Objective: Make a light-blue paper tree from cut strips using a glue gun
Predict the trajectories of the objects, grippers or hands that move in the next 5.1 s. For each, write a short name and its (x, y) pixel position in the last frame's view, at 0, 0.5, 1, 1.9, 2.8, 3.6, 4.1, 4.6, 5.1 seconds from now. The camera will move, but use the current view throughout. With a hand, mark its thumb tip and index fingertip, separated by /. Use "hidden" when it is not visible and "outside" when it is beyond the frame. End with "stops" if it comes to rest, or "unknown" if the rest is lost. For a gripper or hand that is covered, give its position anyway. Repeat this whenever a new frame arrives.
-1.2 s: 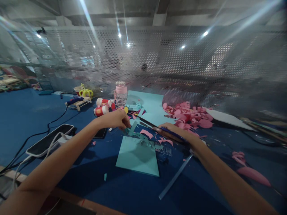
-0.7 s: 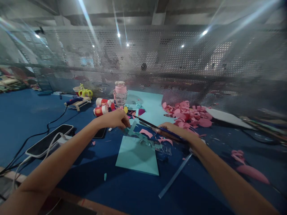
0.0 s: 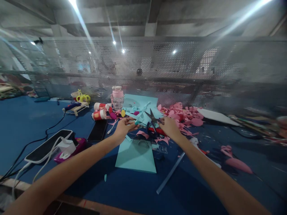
light-blue paper strip tree: (142, 113) (149, 126) (149, 126) (142, 125) (143, 126) (135, 121) (137, 122) (144, 127) (144, 127)
scissors with dark blue handles: (154, 121) (142, 123) stops
white hot glue gun: (195, 143) (195, 143) (195, 143) (195, 143) (195, 143) (185, 145) (175, 131) (165, 138) (164, 138)
left hand: (138, 123)/(133, 120) (144, 137)/(136, 131) (140, 137)/(138, 125) (142, 137)/(143, 129) (139, 135)/(139, 129) (139, 131)/(139, 131) (142, 134)/(141, 133) (144, 138)/(143, 137) (144, 138)/(143, 137)
right hand: (158, 121)/(159, 121) (142, 130)/(140, 129) (145, 133)/(144, 127) (143, 137)/(148, 133) (143, 135)/(145, 135) (179, 146)/(182, 137) (177, 138)/(178, 134) (163, 144)/(163, 145) (161, 143)/(162, 147)

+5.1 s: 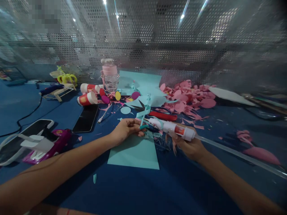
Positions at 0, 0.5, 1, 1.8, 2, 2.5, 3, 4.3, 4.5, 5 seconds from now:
light-blue paper strip tree: (145, 113) (145, 113) (145, 113) (145, 112) (146, 112) (146, 115) (145, 113) (151, 118) stops
white hot glue gun: (175, 129) (174, 129) (173, 128) (175, 129) (178, 129) (176, 129) (176, 129) (167, 122) stops
left hand: (145, 128)/(143, 125) (144, 127)/(143, 124) (144, 127)/(143, 125) (143, 127)/(142, 124) (143, 128)/(143, 124) (144, 128)/(143, 125) (144, 128)/(142, 125) (145, 134)/(143, 128) stops
right hand: (168, 134)/(168, 137) (167, 134)/(170, 138) (167, 133)/(167, 136) (170, 134)/(168, 137) (172, 132)/(164, 131) (171, 134)/(168, 137) (171, 133)/(168, 137) (162, 135)/(161, 135) (159, 133)/(160, 134) (159, 131)/(158, 129)

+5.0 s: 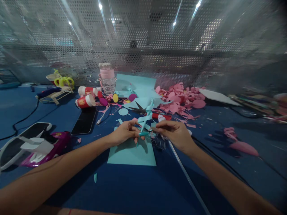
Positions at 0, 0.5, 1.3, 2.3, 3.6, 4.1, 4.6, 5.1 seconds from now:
light-blue paper strip tree: (147, 118) (146, 117) (150, 122) (151, 124) (150, 123) (148, 120) stops
right hand: (155, 129)/(154, 128) (155, 131)/(152, 130) (154, 133)/(152, 136) (153, 133)/(150, 136) (151, 133)/(151, 135) (156, 131)/(156, 126) (151, 132)/(150, 127) (151, 133)/(150, 127)

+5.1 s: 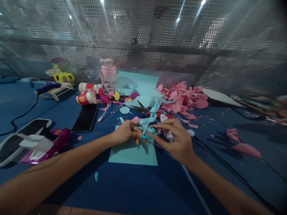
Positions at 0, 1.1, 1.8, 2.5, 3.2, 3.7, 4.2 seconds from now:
light-blue paper strip tree: (150, 119) (149, 120) (148, 120) (143, 114) (135, 107) (139, 108) (117, 96)
left hand: (146, 137)/(144, 131) (147, 139)/(144, 134) (147, 139)/(141, 132) (144, 131)/(139, 120) (138, 121)/(133, 111) (140, 123)/(135, 113) (122, 108)/(117, 103)
right hand: (154, 133)/(153, 127) (153, 134)/(153, 127) (153, 133)/(152, 128) (162, 131)/(166, 125) (152, 138)/(155, 141) (157, 129)/(162, 135) (151, 137)/(147, 129)

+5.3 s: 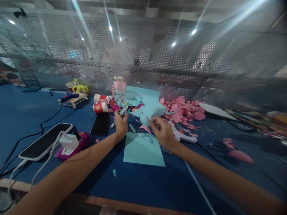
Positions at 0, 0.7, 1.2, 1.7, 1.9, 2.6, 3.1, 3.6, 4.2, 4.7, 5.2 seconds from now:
light-blue paper strip tree: (121, 104) (121, 100) (136, 109) (143, 116) (140, 113) (143, 113) (143, 114) (143, 112) (143, 114) (143, 114) (150, 121)
white hot glue gun: (177, 134) (177, 134) (177, 134) (173, 140) (173, 138) (171, 142) (170, 141) (172, 141) (180, 134) (177, 138) (177, 138)
light-blue rectangular paper sheet: (143, 149) (134, 130) (142, 127) stops
light-blue paper circle: (145, 120) (134, 136) (145, 144) (153, 144) stops
left hand: (127, 114)/(122, 110) (130, 110)/(123, 105) (139, 120)/(134, 113) (147, 129)/(143, 128) (145, 126)/(142, 125) (144, 126)/(142, 126) (145, 126)/(142, 127) (145, 126)/(142, 127) (146, 127)/(143, 127) (146, 127)/(143, 128) (149, 132)/(146, 131)
right hand: (148, 122)/(145, 120) (136, 134)/(137, 135) (149, 149)/(145, 144) (183, 146)/(175, 137) (180, 144)/(175, 137) (171, 145)/(171, 152) (170, 145)/(170, 149) (171, 145)/(171, 151) (181, 138)/(177, 143) (176, 144)/(173, 145) (177, 143)/(175, 144)

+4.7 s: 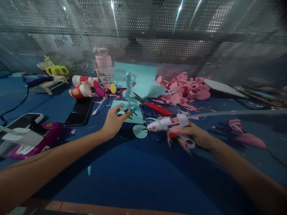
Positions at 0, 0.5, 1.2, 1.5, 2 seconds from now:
light-blue paper strip tree: (129, 94) (139, 103) (139, 103) (138, 101) (153, 116)
white hot glue gun: (173, 124) (173, 123) (192, 105) (174, 115) (180, 116)
left hand: (133, 111)/(129, 112) (137, 117)/(133, 116) (136, 117)/(134, 117) (135, 116)/(133, 116) (145, 130)/(141, 127)
right hand: (172, 130)/(168, 131) (173, 130)/(170, 131) (186, 114)/(190, 114) (185, 117)/(183, 113) (144, 123)/(144, 117)

